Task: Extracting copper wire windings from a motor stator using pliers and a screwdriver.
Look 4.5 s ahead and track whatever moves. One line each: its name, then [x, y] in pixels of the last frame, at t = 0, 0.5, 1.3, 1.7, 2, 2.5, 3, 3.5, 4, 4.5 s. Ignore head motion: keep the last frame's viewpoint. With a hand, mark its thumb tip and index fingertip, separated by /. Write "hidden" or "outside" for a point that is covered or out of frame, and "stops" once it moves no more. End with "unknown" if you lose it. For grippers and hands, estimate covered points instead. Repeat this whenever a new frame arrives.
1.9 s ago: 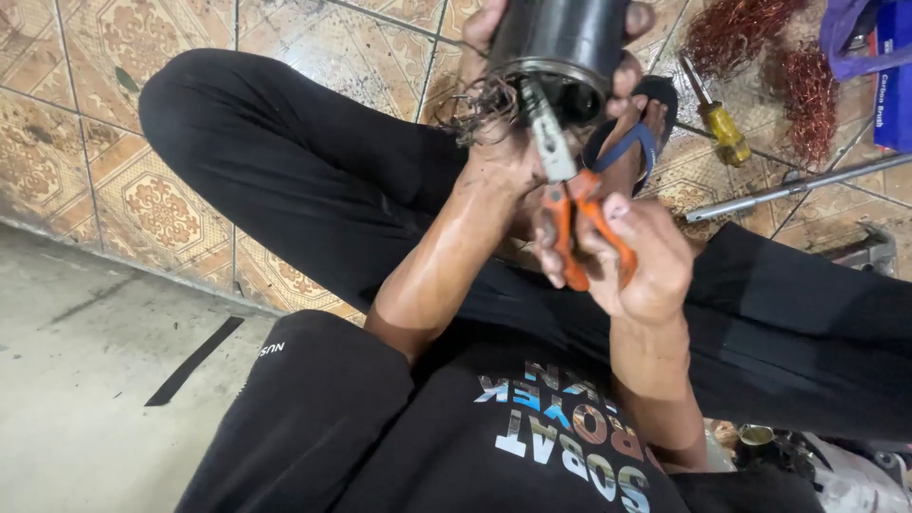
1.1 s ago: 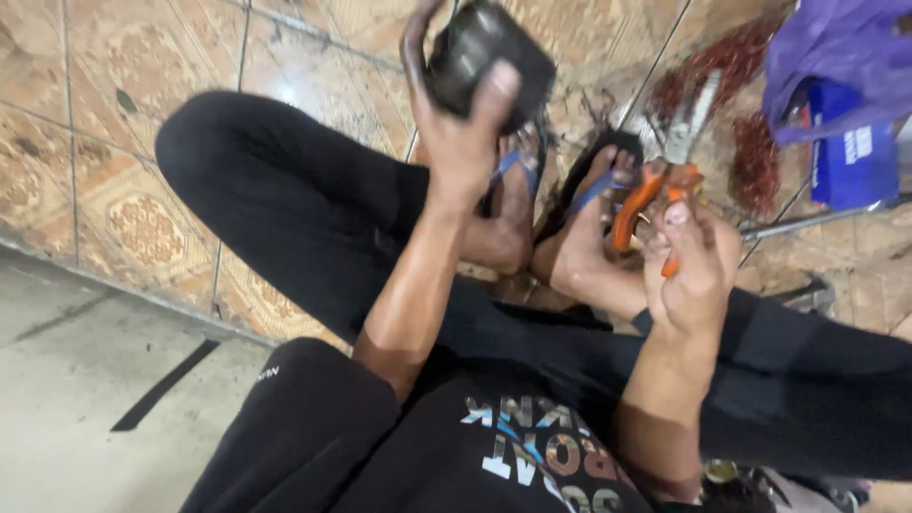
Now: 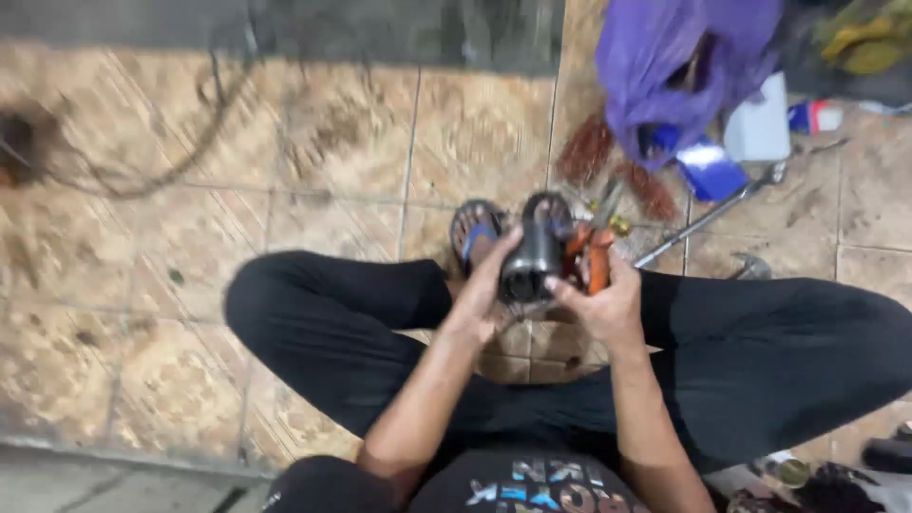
black cylindrical motor stator: [532, 262] [542, 259] [503, 243] [484, 255] [477, 250] [482, 250] [475, 259] [473, 250] [468, 235] [454, 230]
orange-handled pliers: [596, 239] [605, 229] [557, 346] [497, 342] [490, 316] [492, 303] [490, 293] [485, 285] [477, 290] [495, 290]
left hand: [512, 226]/[529, 244] [522, 226]/[537, 242] [483, 229]/[503, 235] [462, 227]/[487, 232] [457, 226]/[489, 228] [460, 234]/[492, 247] [458, 235]/[484, 255] [464, 227]/[482, 239] [446, 220]/[460, 210] [427, 217]/[446, 204]
right hand: [550, 284]/[584, 283] [567, 282]/[584, 229] [584, 337]/[557, 336] [512, 315]/[512, 342] [502, 298]/[497, 313] [514, 288]/[503, 300] [509, 279]/[511, 299] [499, 270]/[499, 284] [493, 284]/[488, 306] [508, 289]/[502, 312]

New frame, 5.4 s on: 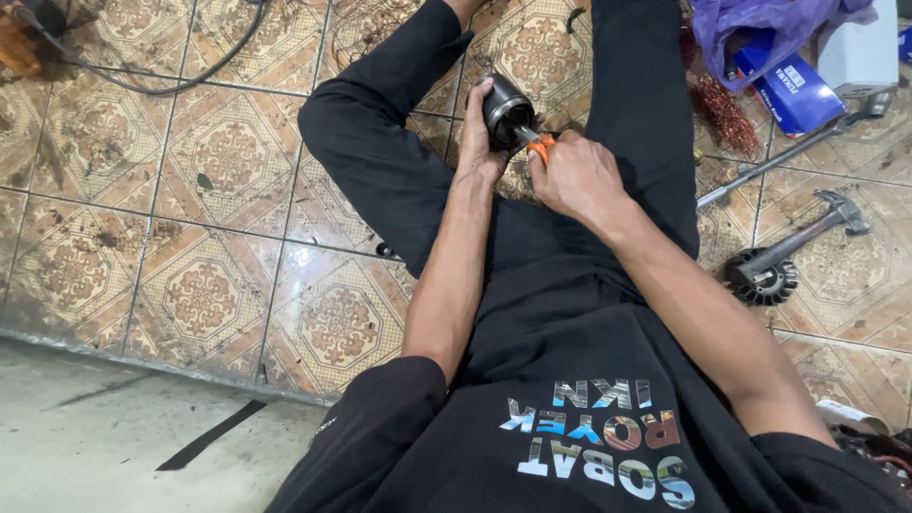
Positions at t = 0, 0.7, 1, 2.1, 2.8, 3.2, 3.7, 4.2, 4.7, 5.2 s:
black cylindrical motor stator: [504, 110] [502, 111] [512, 110] [504, 113] [495, 104] [507, 108] [510, 111] [535, 111] [516, 108] [520, 114]
orange-handled pliers: [536, 143] [554, 157] [549, 144] [527, 158] [570, 166] [601, 130] [577, 115] [611, 94] [604, 108] [561, 124]
left hand: [484, 84]/[501, 89] [479, 80]/[518, 92] [489, 80]/[522, 89] [483, 83]/[501, 89] [519, 99]/[502, 90] [541, 127]/[494, 83] [548, 127]/[499, 87] [577, 139]/[525, 83] [551, 128]/[498, 77] [555, 128]/[498, 88]
right hand: [539, 159]/[556, 163] [568, 159]/[577, 191] [568, 135]/[568, 158] [539, 161]/[546, 195] [587, 157]/[568, 176] [613, 139]/[628, 167] [588, 133]/[594, 150] [644, 83]/[638, 104] [618, 108]/[611, 138] [570, 140]/[575, 161]

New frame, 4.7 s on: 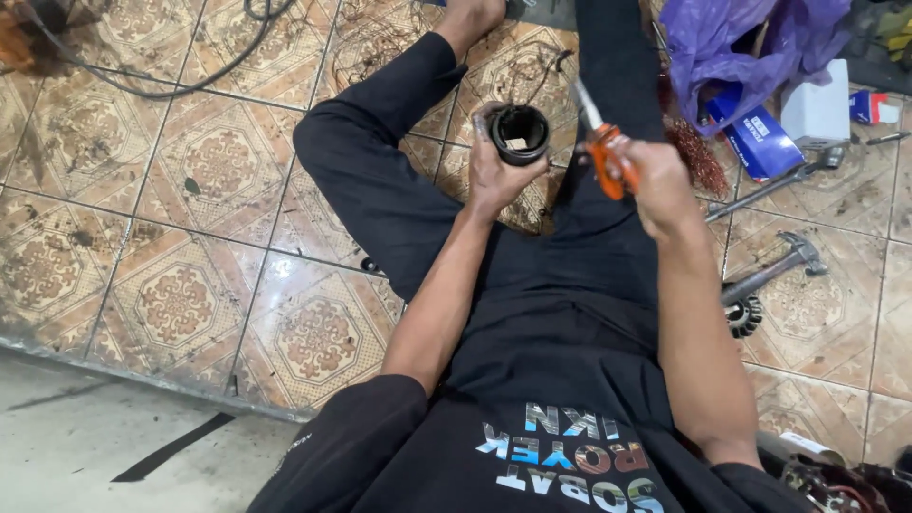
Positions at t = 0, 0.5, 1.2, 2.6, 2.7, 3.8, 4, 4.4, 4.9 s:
black cylindrical motor stator: [519, 134] [522, 140] [458, 133] [466, 123] [467, 126] [499, 132] [490, 135] [501, 131] [513, 141]
orange-handled pliers: [603, 140] [560, 152] [568, 185] [502, 184] [500, 184] [523, 174] [548, 192] [578, 167] [563, 142]
left hand: [551, 155]/[503, 104] [554, 155]/[502, 114] [430, 105]/[445, 115] [439, 103]/[476, 97] [438, 107]/[474, 102] [485, 107]/[507, 113] [498, 117]/[479, 112] [542, 147]/[493, 119] [547, 150]/[486, 108]
right hand: [616, 141]/[608, 168] [568, 167]/[572, 187] [592, 162]/[591, 185] [514, 197]/[504, 223] [511, 194]/[504, 224] [518, 155]/[517, 186] [553, 179]/[561, 199] [583, 194]/[589, 201] [571, 169]/[595, 157]

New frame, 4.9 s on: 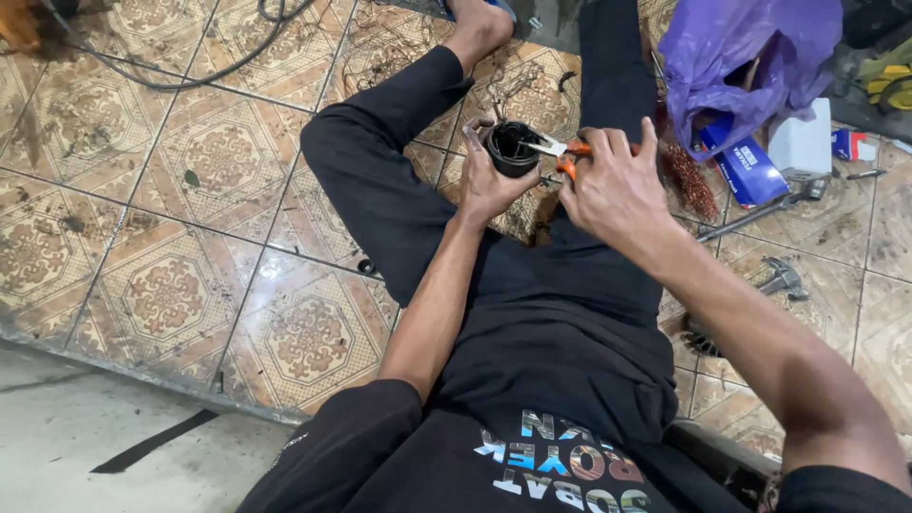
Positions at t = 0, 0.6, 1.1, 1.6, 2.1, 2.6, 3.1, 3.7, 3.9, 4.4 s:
black cylindrical motor stator: [513, 148] [536, 154] [524, 147] [520, 146] [499, 146] [471, 143] [485, 147] [467, 139] [463, 138] [472, 139]
orange-handled pliers: [561, 152] [624, 119] [639, 124] [649, 132] [599, 149] [517, 201] [502, 188] [502, 212] [519, 199] [527, 191]
left hand: [546, 159]/[489, 114] [565, 177]/[522, 119] [554, 167]/[514, 125] [552, 166]/[514, 131] [520, 133]/[491, 132] [441, 114]/[470, 123] [465, 118]/[488, 129] [438, 112]/[466, 123] [431, 112]/[468, 117] [442, 110]/[478, 117]
right hand: [568, 179]/[591, 170] [645, 109]/[642, 154] [670, 115]/[652, 131] [686, 127]/[666, 141] [636, 168]/[614, 152] [544, 181]/[550, 212] [521, 167]/[525, 192] [515, 204]/[519, 225] [528, 225]/[538, 244] [527, 216]/[543, 216]

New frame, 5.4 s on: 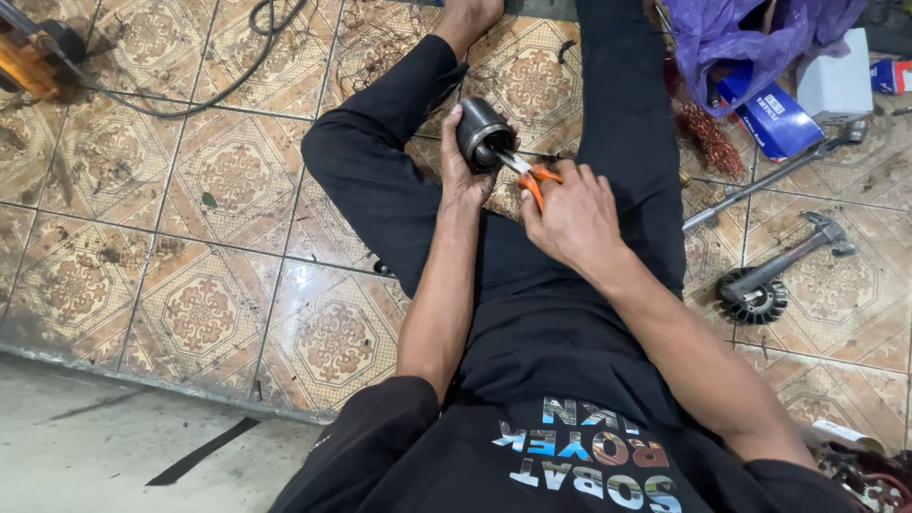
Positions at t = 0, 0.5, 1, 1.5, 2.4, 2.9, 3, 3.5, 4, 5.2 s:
black cylindrical motor stator: [483, 134] [485, 133] [479, 134] [478, 141] [478, 139] [480, 139] [481, 138] [500, 130] [493, 133] [514, 139]
orange-handled pliers: [529, 174] [521, 170] [530, 170] [525, 185] [524, 190] [518, 191] [517, 189] [528, 169] [597, 147] [561, 147]
left hand: [453, 104]/[483, 112] [459, 103]/[479, 114] [451, 105]/[480, 118] [449, 111]/[481, 123] [448, 110]/[487, 121] [452, 111]/[491, 121] [452, 109]/[491, 118] [477, 109]/[503, 108] [538, 139]/[477, 110] [547, 155]/[485, 102]
right hand: [526, 199]/[549, 198] [519, 187]/[537, 192] [549, 178]/[554, 210] [530, 205]/[541, 209] [532, 221]/[544, 218] [523, 216]/[542, 219] [522, 209]/[544, 224] [533, 153]/[523, 161] [593, 176]/[618, 185] [566, 171]/[593, 191]

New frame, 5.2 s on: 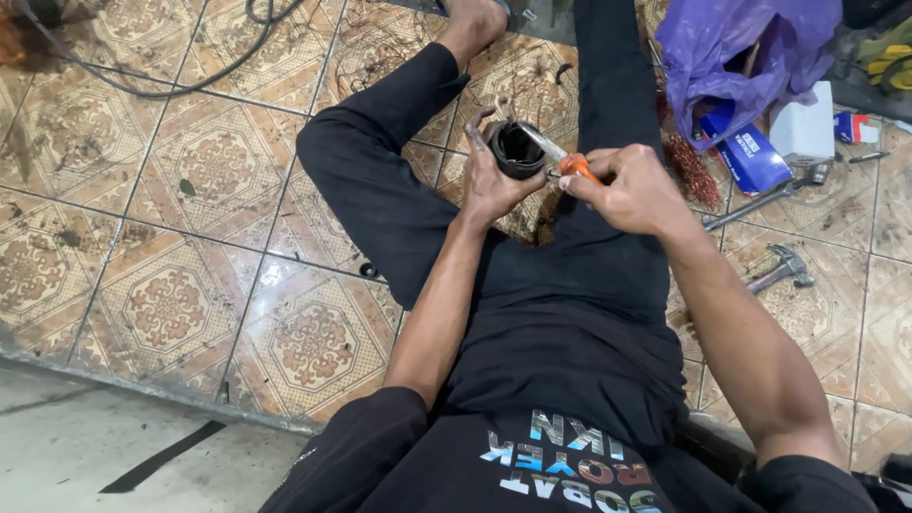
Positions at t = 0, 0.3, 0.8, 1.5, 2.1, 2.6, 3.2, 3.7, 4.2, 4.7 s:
black cylindrical motor stator: [519, 150] [530, 155] [518, 150] [526, 156] [532, 161] [527, 158] [476, 151] [463, 150] [469, 150] [473, 146]
orange-handled pliers: [569, 162] [617, 112] [610, 133] [570, 174] [609, 141] [607, 136] [621, 178] [514, 203] [495, 184] [497, 186]
left hand: [549, 169]/[494, 110] [561, 178]/[515, 117] [545, 168]/[493, 116] [559, 174]/[513, 119] [558, 180]/[515, 132] [561, 175]/[510, 140] [478, 141]/[467, 134] [435, 129]/[473, 124] [442, 129]/[477, 124] [446, 127]/[483, 122]
right hand: [571, 186]/[593, 208] [610, 118]/[629, 154] [608, 149]/[602, 156] [573, 198]/[607, 205] [607, 132]/[624, 177] [598, 120]/[614, 168] [627, 186]/[613, 206] [545, 192]/[550, 218] [524, 168]/[513, 193] [515, 177]/[512, 191]

